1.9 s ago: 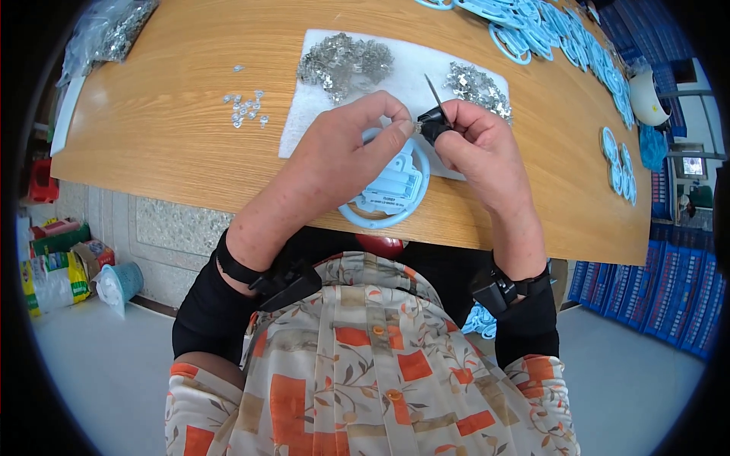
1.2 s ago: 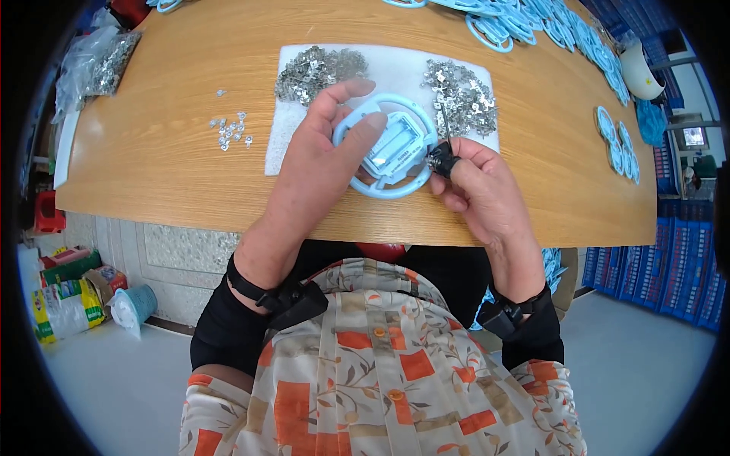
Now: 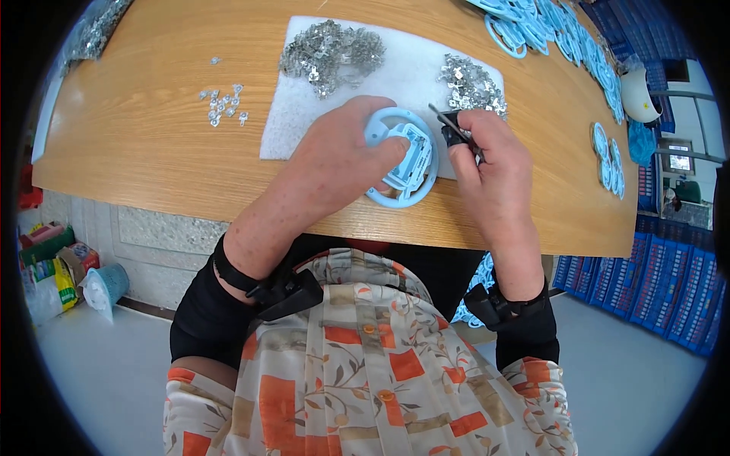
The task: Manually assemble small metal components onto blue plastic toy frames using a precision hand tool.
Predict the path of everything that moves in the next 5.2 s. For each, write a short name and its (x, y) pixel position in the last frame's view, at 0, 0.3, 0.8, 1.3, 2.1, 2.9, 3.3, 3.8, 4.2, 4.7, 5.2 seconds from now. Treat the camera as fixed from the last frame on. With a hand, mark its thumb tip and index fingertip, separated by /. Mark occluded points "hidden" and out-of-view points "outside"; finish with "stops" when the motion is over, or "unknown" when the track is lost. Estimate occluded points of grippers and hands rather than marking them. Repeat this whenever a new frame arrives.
light blue plastic steering wheel frame: (398, 157) (396, 158) (403, 163) (407, 195) (360, 174) (287, 240) (236, 292) (257, 283) (268, 283) (347, 182) (348, 183)
thin metal hand tool: (454, 128) (426, 150) (464, 135) (471, 160) (449, 175) (257, 103) (247, 190) (262, 232) (315, 186) (410, 145) (379, 151)
small metal battery contact: hidden hidden hidden hidden hidden hidden hidden hidden (269, 205) (372, 148) hidden
left hand: (400, 144)/(390, 115) (399, 143)/(389, 116) (401, 147)/(399, 117) (404, 171)/(419, 137) (355, 141)/(401, 162) (257, 209)/(296, 172) (240, 235)/(261, 248) (247, 227)/(263, 234) (264, 225)/(285, 229) (330, 133)/(345, 133) (335, 134)/(345, 133)
right hand: (452, 146)/(452, 125) (430, 167)/(422, 137) (452, 158)/(451, 138) (451, 172)/(437, 156) (415, 181)/(408, 148) (272, 119)/(265, 107) (266, 182)/(265, 178) (281, 242)/(272, 229) (291, 208)/(286, 202) (396, 169)/(394, 147) (380, 173)/(378, 152)

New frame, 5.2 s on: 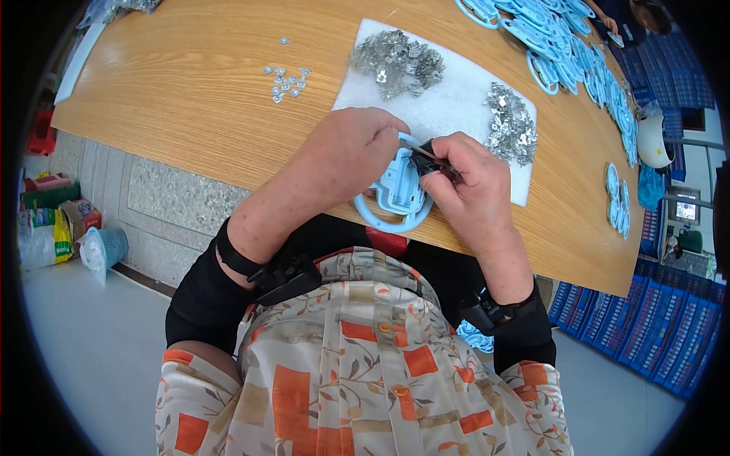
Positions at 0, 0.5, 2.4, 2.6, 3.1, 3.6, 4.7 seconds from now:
light blue plastic steering wheel frame: (395, 182) (393, 182) (394, 184) (395, 180) (418, 192) (446, 203) (426, 177)
thin metal hand tool: (431, 157) (417, 186) (433, 182) (446, 178) (478, 168) (519, 176) (502, 165)
left hand: (392, 135)/(398, 136) (392, 132)/(397, 133) (394, 133)/(399, 133) (393, 130)/(396, 129) (412, 142)/(427, 142) (425, 169)/(441, 150) (440, 161)/(475, 194)
right hand: (428, 177)/(431, 158) (429, 203)/(420, 167) (449, 194)/(440, 177) (450, 181)/(441, 172) (468, 187)/(466, 162) (492, 190)/(479, 177) (482, 180)/(475, 160)

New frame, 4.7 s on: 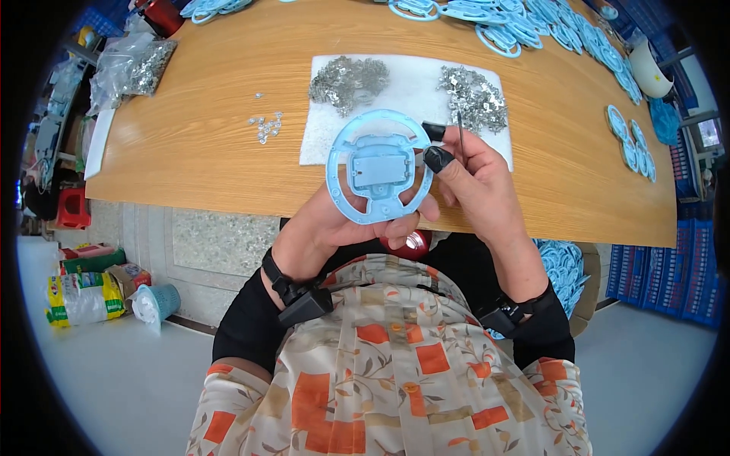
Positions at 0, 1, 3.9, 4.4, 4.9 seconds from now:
thin metal hand tool: (461, 137) (621, 314) (532, 118) stops
left hand: (380, 150)/(428, 168) (474, 215)/(477, 220) unknown
right hand: (435, 155)/(427, 140) (610, 294)/(608, 289) unknown

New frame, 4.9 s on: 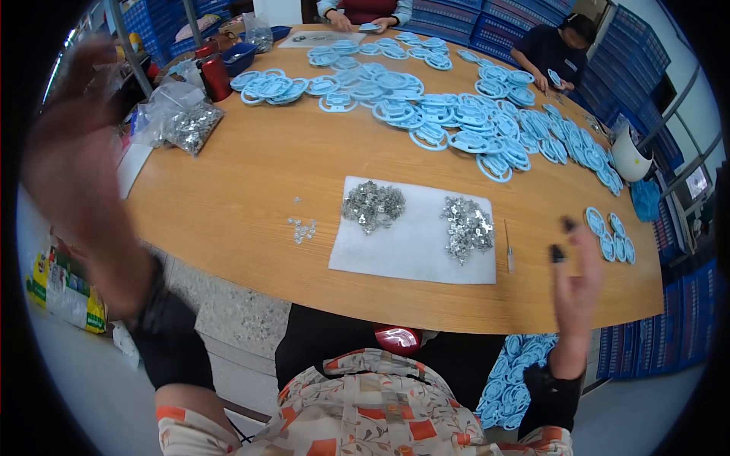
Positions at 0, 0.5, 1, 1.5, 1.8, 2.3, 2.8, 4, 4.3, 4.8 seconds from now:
thin metal hand tool: (509, 246) (511, 251) (519, 250) (527, 252) (526, 252) (524, 252) (530, 250) (518, 245) (491, 272) (504, 234)
light blue plastic steering wheel frame: hidden hidden hidden hidden hidden hidden hidden (443, 230) (444, 301) (416, 281)
bunch of light blue wheel frames: (271, 87) (271, 87) (282, 93) (336, 107) (341, 115) (341, 115) (361, 132) (345, 123) stops
small stack of light blue wheel frames: (245, 80) (245, 80) (245, 80) (245, 80) (258, 83) (312, 96) hidden hidden hidden hidden
left hand: (152, 71)/(181, 45) (319, 113)/(317, 112) (288, 87)/(261, 78) (313, 88)/(301, 80) (256, 94)/(254, 76) (295, 88)/(293, 85) (355, 105)/(361, 88) (415, 217)/(427, 224) (428, 282)/(438, 279) (409, 251)/(420, 251)
right hand: (560, 260)/(566, 232) (517, 266)/(521, 256) (530, 276)/(532, 259) (538, 276)/(542, 258) (538, 278)/(543, 259) (536, 279)/(540, 260) (535, 271)/(537, 254) (505, 254)/(500, 242) (474, 286)/(468, 287) (494, 248)/(488, 246)

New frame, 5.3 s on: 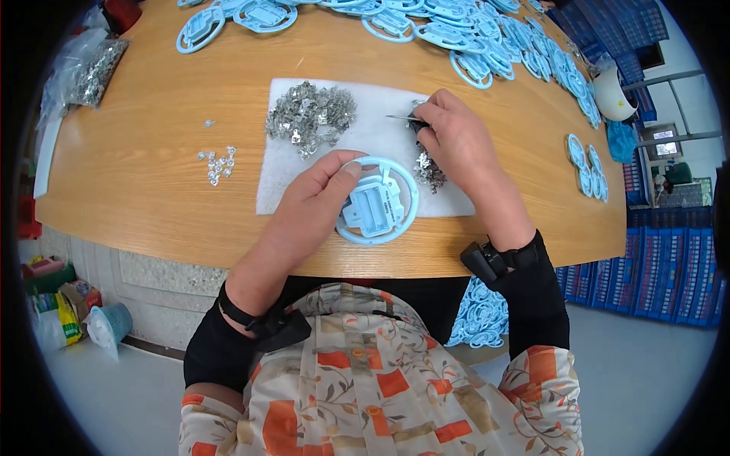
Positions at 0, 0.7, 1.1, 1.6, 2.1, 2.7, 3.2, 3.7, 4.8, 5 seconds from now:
thin metal hand tool: (408, 119) (413, 126) (426, 121) (414, 147) (399, 189) (433, 162) (451, 205) (456, 234) (404, 194) (390, 202)
light blue plastic steering wheel frame: (374, 201) (372, 216) (371, 218) (371, 219) (366, 236) (370, 229) (369, 177) (380, 223) (365, 208) (363, 209)
small metal battery contact: hidden hidden hidden hidden (384, 186) (391, 176) (407, 219) (409, 250) hidden hidden
left hand: (356, 166)/(371, 165) (359, 182)/(375, 172) (357, 183)/(375, 175) (359, 178)/(375, 174) (378, 174)/(384, 186) (375, 177)/(380, 181) (333, 155)/(347, 135) (376, 224)/(393, 174) (367, 204)/(361, 174) (367, 204)/(360, 175)
right hand: (426, 132)/(421, 118) (419, 142)/(416, 129) (434, 138)/(428, 120) (417, 157)/(414, 141) (414, 197)/(405, 178) (414, 189)/(409, 183) (422, 225)/(417, 218) (435, 255)/(425, 240) (407, 211)/(400, 187) (406, 218)/(393, 190)

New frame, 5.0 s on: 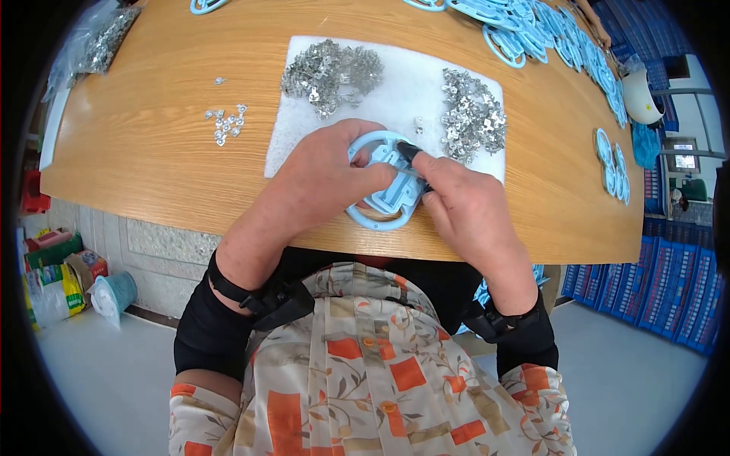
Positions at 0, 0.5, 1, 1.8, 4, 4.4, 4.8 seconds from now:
thin metal hand tool: (415, 176) (439, 160) (429, 172) (483, 160) (408, 149) (425, 140) (473, 128)
light blue plastic steering wheel frame: (384, 180) (385, 180) (386, 179) (369, 180) (354, 226) (357, 222) (360, 186)
small metal battery contact: hidden hidden hidden hidden (382, 159) (396, 164) (443, 158)
left hand: (389, 175)/(383, 143) (390, 173)/(381, 141) (390, 170)/(381, 141) (382, 173)/(394, 143) (371, 162)/(376, 174) (383, 175)/(378, 179) (358, 144)/(364, 141)
right hand: (431, 194)/(419, 162) (445, 192)/(440, 158) (446, 188)/(440, 166) (470, 192)/(447, 184) (414, 172)/(405, 147) (427, 173)/(422, 160) (451, 171)/(439, 162)

